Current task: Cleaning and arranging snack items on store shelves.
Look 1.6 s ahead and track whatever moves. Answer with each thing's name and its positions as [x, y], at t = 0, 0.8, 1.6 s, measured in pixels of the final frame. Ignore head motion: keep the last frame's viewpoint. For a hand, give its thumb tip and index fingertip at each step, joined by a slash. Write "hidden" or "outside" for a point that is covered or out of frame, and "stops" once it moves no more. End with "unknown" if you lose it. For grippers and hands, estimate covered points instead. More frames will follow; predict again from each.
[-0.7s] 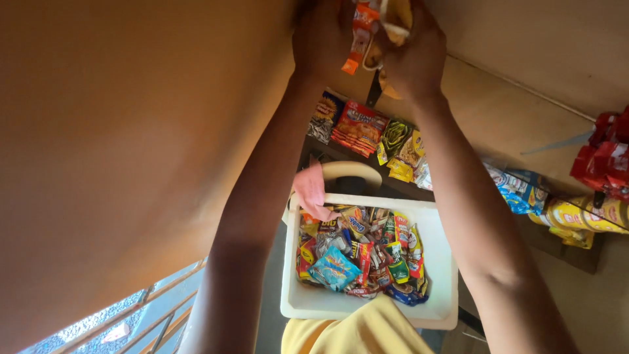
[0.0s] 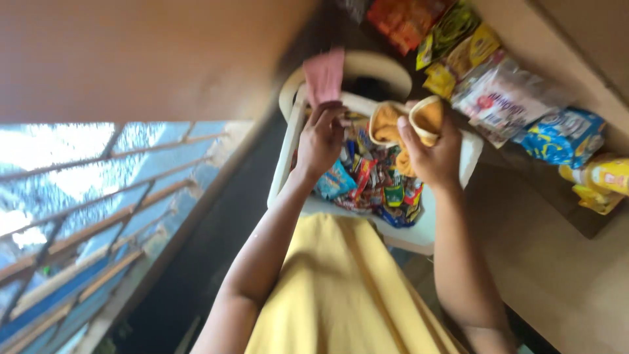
orange cloth with cream edging: [405, 128] [344, 132] [347, 113]
red-orange snack packet strip: [358, 17] [318, 103] [330, 109]
left hand: [337, 123]/[345, 107] [322, 132]/[320, 125] [338, 111]/[324, 103]
right hand: [404, 121]/[415, 107] [337, 138]/[341, 130] [344, 119]/[344, 108]

